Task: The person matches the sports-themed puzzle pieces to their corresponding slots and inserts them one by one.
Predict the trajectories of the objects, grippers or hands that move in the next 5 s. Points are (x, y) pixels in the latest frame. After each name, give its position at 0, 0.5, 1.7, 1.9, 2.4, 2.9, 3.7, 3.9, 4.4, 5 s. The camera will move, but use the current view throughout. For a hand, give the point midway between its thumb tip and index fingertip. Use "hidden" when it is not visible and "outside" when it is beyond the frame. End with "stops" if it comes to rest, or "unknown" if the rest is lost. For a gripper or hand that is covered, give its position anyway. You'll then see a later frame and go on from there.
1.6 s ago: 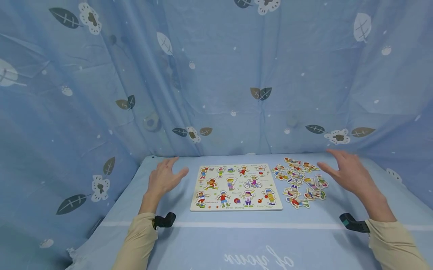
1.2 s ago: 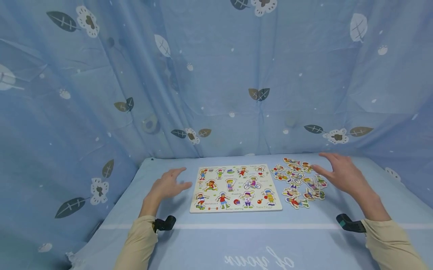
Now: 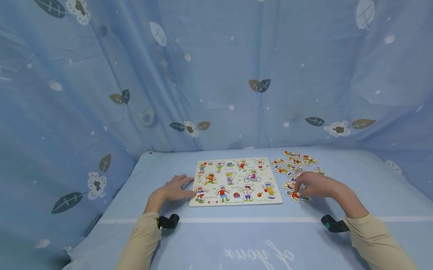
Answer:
red-shirted skater puzzle piece: (296, 196) (295, 196) (288, 188) (285, 188) (270, 188) (248, 187) (229, 187) (226, 190) (223, 193) (223, 192)
right hand: (297, 195) (297, 197) (288, 191) (285, 190) (271, 189) (248, 188) (226, 188) (223, 191) (221, 193) (223, 189)

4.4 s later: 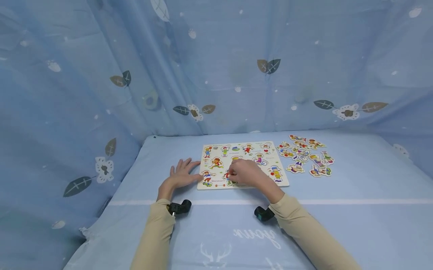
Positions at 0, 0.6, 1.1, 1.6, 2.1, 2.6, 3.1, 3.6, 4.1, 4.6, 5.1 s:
right hand: (228, 178) (229, 175) (249, 153) (275, 148) (296, 153) (296, 162) (295, 169) (295, 169) (295, 169) stops

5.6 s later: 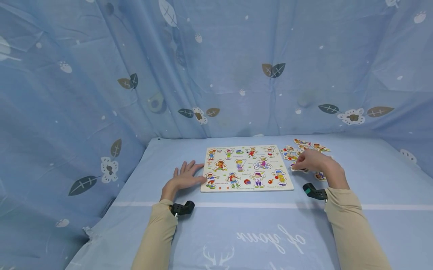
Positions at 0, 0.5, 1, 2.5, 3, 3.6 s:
child in purple shorts puzzle piece: (298, 168) (292, 167) (282, 169) (259, 178) stops
right hand: (294, 170) (288, 168) (277, 168) (258, 175) (256, 178) (256, 179)

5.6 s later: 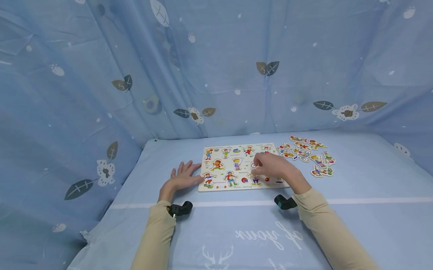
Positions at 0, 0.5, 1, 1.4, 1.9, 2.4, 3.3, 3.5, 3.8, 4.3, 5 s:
jump-rope girl puzzle piece: hidden hidden (318, 161) (318, 161) (318, 161) (318, 161) (317, 160) (316, 160) (317, 158) (310, 152) (271, 150)
right hand: (254, 170) (277, 154) (308, 144) (319, 147) (318, 157) (317, 162) (317, 162) (318, 161) (318, 158) (309, 152) (270, 151)

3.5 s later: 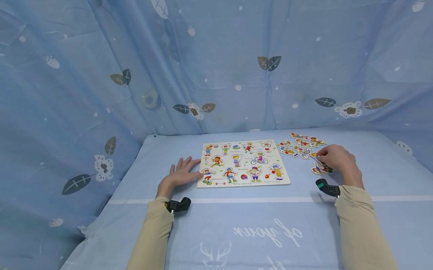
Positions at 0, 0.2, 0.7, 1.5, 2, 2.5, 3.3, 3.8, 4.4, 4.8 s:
jump-rope girl puzzle piece: (317, 158) (317, 156) (311, 150) (271, 147) (258, 145) (247, 153) (241, 163) (237, 161) stops
right hand: (319, 159) (319, 156) (310, 150) (270, 148) (256, 147) (245, 153) (239, 170) (234, 167) (234, 162) (233, 161)

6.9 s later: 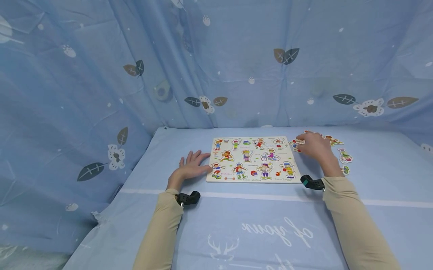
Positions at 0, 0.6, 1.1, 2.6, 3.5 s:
right hand: (297, 143) (302, 149) (301, 149) (301, 147) (295, 153)

